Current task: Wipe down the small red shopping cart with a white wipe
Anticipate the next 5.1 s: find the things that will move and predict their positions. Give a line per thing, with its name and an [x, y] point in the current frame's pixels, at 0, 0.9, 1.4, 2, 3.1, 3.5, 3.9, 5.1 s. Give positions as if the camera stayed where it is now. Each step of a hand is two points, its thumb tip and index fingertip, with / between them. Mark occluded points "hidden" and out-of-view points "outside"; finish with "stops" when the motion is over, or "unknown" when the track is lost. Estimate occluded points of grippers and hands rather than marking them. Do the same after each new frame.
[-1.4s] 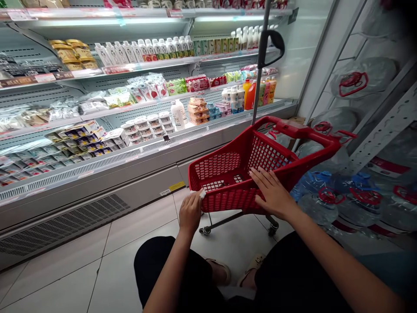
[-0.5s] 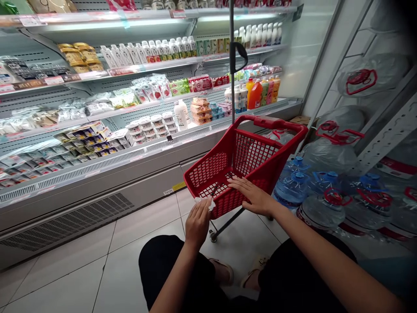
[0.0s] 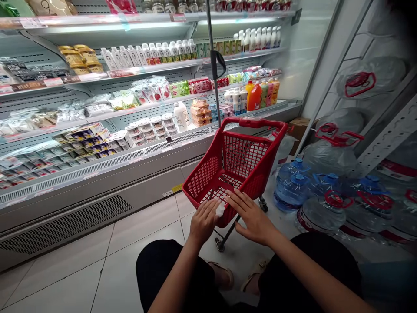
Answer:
small red shopping cart: [231, 172] [230, 167] [233, 169] [231, 167] [221, 170] [222, 170] [225, 169] [236, 172]
white wipe: [218, 209] [233, 202] [217, 198] [216, 193] [218, 202] [229, 205] [216, 188] [224, 178]
left hand: [217, 215]/[221, 202] [234, 214]/[239, 200] [218, 207]/[226, 194] [216, 201]/[223, 192] [216, 210]/[225, 200] [229, 218]/[236, 206] [216, 197]/[224, 187] [221, 187]/[230, 176]
right hand: [238, 220]/[225, 197] [245, 212]/[234, 194] [247, 215]/[242, 192] [241, 213]/[234, 190] [247, 216]/[241, 195] [239, 217]/[244, 192] [251, 210]/[251, 189] [266, 216]/[264, 194]

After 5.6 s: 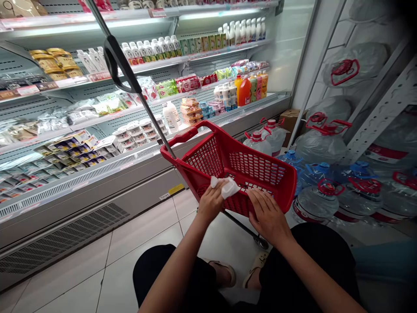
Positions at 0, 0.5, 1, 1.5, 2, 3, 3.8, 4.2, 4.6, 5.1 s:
small red shopping cart: [229, 172] [231, 174] [224, 171] [215, 171] [218, 170] [214, 170] [213, 176] [215, 175] [221, 177] [221, 180]
white wipe: [226, 186] [213, 181] [208, 178] [204, 186] [209, 183] [208, 204] [179, 216] [186, 204] [194, 198] [219, 188]
left hand: [221, 193]/[229, 183] [209, 190]/[216, 179] [209, 188]/[216, 177] [207, 193]/[211, 180] [214, 190]/[216, 178] [208, 212]/[213, 197] [182, 225]/[184, 211] [189, 213]/[190, 197] [200, 207]/[201, 191] [224, 198]/[225, 181]
right hand: [251, 209]/[248, 189] [248, 213]/[249, 190] [248, 217]/[247, 193] [250, 204]/[248, 183] [244, 203]/[252, 181] [228, 222]/[221, 198] [227, 198]/[222, 177] [218, 211]/[211, 188] [227, 201]/[225, 178] [245, 204]/[249, 176]

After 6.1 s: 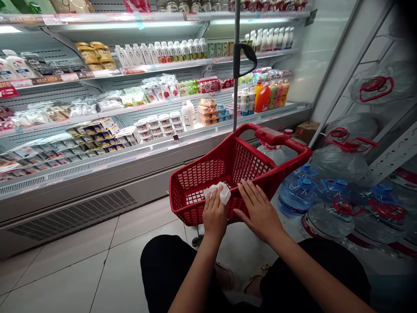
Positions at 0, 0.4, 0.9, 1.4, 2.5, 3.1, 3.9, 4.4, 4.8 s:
small red shopping cart: [233, 178] [234, 175] [234, 174] [232, 174] [231, 171] [228, 172] [236, 174] [240, 174] [240, 173]
white wipe: [220, 193] [190, 203] [196, 207] [209, 207] [206, 200] [211, 206] [217, 199] [240, 208] [243, 208]
left hand: [221, 203]/[225, 187] [192, 211]/[196, 196] [198, 215]/[201, 202] [208, 215]/[215, 201] [205, 204]/[210, 196] [207, 213]/[215, 201] [211, 214]/[215, 198] [241, 221]/[250, 210] [241, 223]/[252, 214]
right hand: [238, 206]/[243, 182] [239, 197]/[243, 176] [230, 203]/[232, 179] [228, 217]/[228, 190] [238, 199]/[235, 184] [243, 215]/[244, 193] [256, 218]/[260, 197] [262, 217]/[265, 198] [265, 216]/[267, 196]

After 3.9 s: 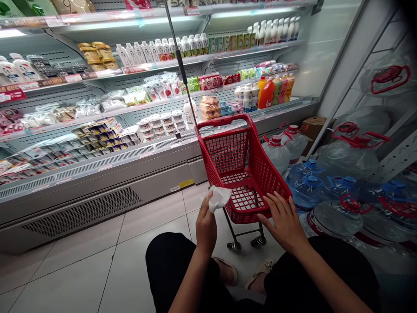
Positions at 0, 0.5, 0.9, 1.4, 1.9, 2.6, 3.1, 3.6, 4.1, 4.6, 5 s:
small red shopping cart: [238, 172] [242, 172] [243, 171] [240, 169] [240, 164] [238, 168] [234, 170] [236, 169] [246, 170] stops
white wipe: [219, 197] [243, 207] [245, 206] [230, 183] [237, 187] [263, 199] [229, 178] [214, 167] [200, 157] [228, 170] [242, 179]
left hand: [214, 212]/[218, 196] [244, 219]/[253, 209] [244, 221]/[255, 212] [235, 194]/[239, 185] [239, 196]/[245, 187] [264, 213]/[269, 202] [225, 186]/[230, 177] [210, 177]/[216, 166] [198, 168]/[203, 157] [223, 180]/[229, 170] [234, 190]/[241, 178]
right hand: [259, 216]/[263, 195] [265, 215]/[268, 196] [269, 214]/[270, 194] [271, 207]/[268, 190] [250, 213]/[254, 191] [267, 203]/[273, 183] [256, 206]/[265, 183] [264, 206]/[265, 187] [270, 215]/[273, 194] [240, 201]/[248, 178] [269, 215]/[277, 192]

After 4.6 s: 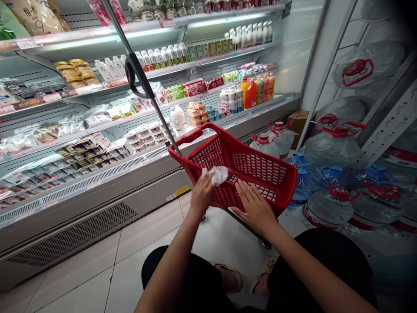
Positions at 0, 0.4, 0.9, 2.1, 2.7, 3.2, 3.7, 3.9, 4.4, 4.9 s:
small red shopping cart: [233, 172] [232, 173] [232, 173] [221, 172] [220, 173] [217, 179] [215, 185] [215, 185] [218, 188] [218, 182]
white wipe: [217, 175] [231, 182] [229, 186] [221, 210] [201, 208] [188, 204] [210, 197] [230, 184] [210, 208] [195, 209]
left hand: [213, 186]/[218, 175] [224, 194]/[230, 182] [225, 192]/[229, 182] [219, 218]/[221, 203] [206, 218]/[203, 202] [193, 214]/[192, 199] [214, 209]/[215, 192] [239, 199]/[238, 181] [209, 220]/[214, 203] [194, 220]/[199, 203]
right hand: [230, 205]/[236, 181] [260, 216]/[265, 192] [245, 223]/[245, 197] [229, 232]/[225, 204] [215, 223]/[211, 196] [218, 219]/[216, 190] [233, 205]/[234, 177] [232, 206]/[234, 177] [239, 205]/[241, 178] [233, 202]/[233, 178]

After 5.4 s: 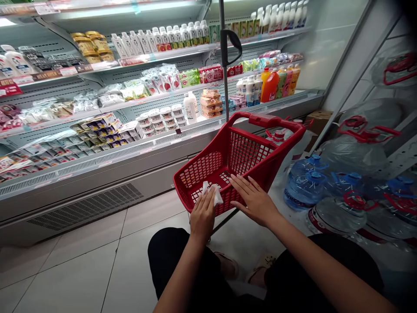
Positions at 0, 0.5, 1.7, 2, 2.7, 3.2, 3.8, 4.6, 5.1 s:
small red shopping cart: [233, 167] [238, 163] [243, 164] [244, 165] [246, 166] [251, 164] [252, 164] [243, 167] [234, 166]
white wipe: [214, 194] [208, 199] [198, 185] [205, 187] [235, 203] [246, 196] [238, 179] [224, 171] [223, 172]
left hand: [211, 205]/[217, 189] [210, 208]/[213, 194] [197, 190]/[201, 183] [202, 193]/[207, 185] [230, 211]/[240, 203] [238, 203]/[246, 195] [233, 181]/[239, 178] [217, 178]/[226, 171] [214, 181]/[223, 174]
right hand: [231, 202]/[229, 179] [219, 205]/[220, 182] [244, 208]/[232, 194] [256, 203]/[247, 189] [256, 226]/[257, 204] [270, 216]/[266, 196] [268, 219]/[261, 201] [286, 213]/[283, 194] [250, 205]/[253, 184]

